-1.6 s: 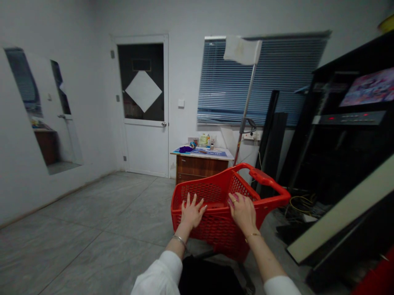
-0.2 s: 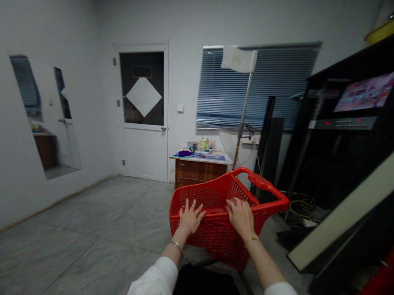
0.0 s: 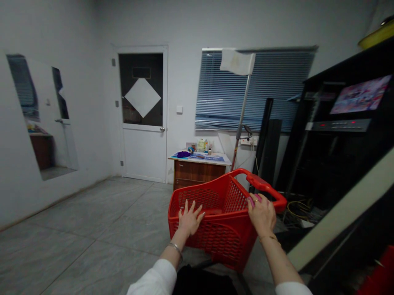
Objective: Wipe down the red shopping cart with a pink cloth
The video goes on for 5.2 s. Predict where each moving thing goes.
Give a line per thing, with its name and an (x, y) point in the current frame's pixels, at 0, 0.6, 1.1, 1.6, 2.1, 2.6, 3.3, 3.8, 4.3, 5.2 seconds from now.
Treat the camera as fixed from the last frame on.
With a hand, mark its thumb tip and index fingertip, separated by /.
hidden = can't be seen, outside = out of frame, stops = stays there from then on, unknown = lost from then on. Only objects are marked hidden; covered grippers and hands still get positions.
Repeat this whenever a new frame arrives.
pink cloth: (255, 199) (240, 203) (228, 208) (258, 198) (242, 202) (234, 205) (237, 205) (249, 202) (267, 197) (240, 206)
right hand: (249, 199)/(251, 194) (237, 204)/(235, 199) (225, 211)/(224, 204) (256, 199)/(256, 194) (241, 203)/(239, 198) (231, 208)/(230, 202) (234, 208)/(232, 201) (245, 204)/(244, 198) (262, 197)/(263, 192) (236, 207)/(235, 200)

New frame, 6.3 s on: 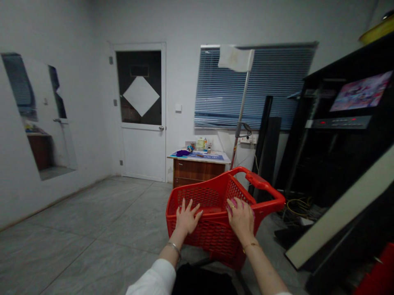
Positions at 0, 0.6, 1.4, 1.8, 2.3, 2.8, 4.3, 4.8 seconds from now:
pink cloth: (234, 203) (241, 201) (235, 204) (261, 196) (261, 196) (235, 203) stops
right hand: (231, 207)/(229, 200) (237, 203)/(237, 197) (232, 208)/(230, 200) (257, 196)/(258, 191) (257, 195)/(258, 190) (231, 205)/(229, 199) (234, 204)/(232, 197) (233, 205)/(234, 198)

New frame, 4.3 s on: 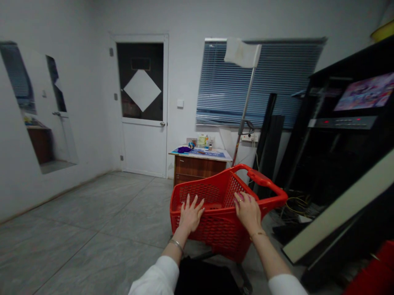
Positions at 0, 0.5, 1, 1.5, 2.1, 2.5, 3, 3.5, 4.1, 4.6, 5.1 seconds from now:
pink cloth: (240, 198) (239, 201) (258, 196) (257, 195) (233, 202) (254, 199) (265, 195) (230, 203) (224, 206) (256, 196) (252, 198)
right hand: (237, 201)/(235, 194) (236, 202)/(237, 195) (256, 194)/(257, 188) (254, 195)/(254, 190) (232, 203)/(231, 198) (251, 199)/(251, 194) (262, 194)/(263, 190) (230, 204)/(228, 198) (222, 208)/(221, 199) (254, 196)/(255, 191) (250, 197)/(249, 191)

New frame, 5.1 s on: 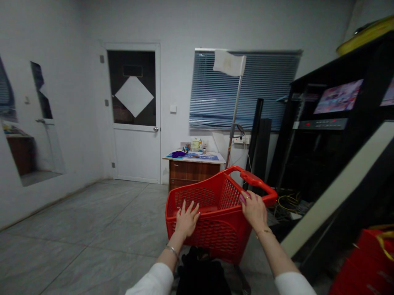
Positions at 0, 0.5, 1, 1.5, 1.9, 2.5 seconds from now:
pink cloth: (244, 198) (218, 208) (244, 198) (238, 201) (216, 207) (238, 200)
right hand: (242, 197)/(241, 192) (216, 209)/(214, 201) (242, 199)/(241, 193) (235, 202)/(234, 195) (215, 208)/(214, 201) (236, 201)/(235, 194)

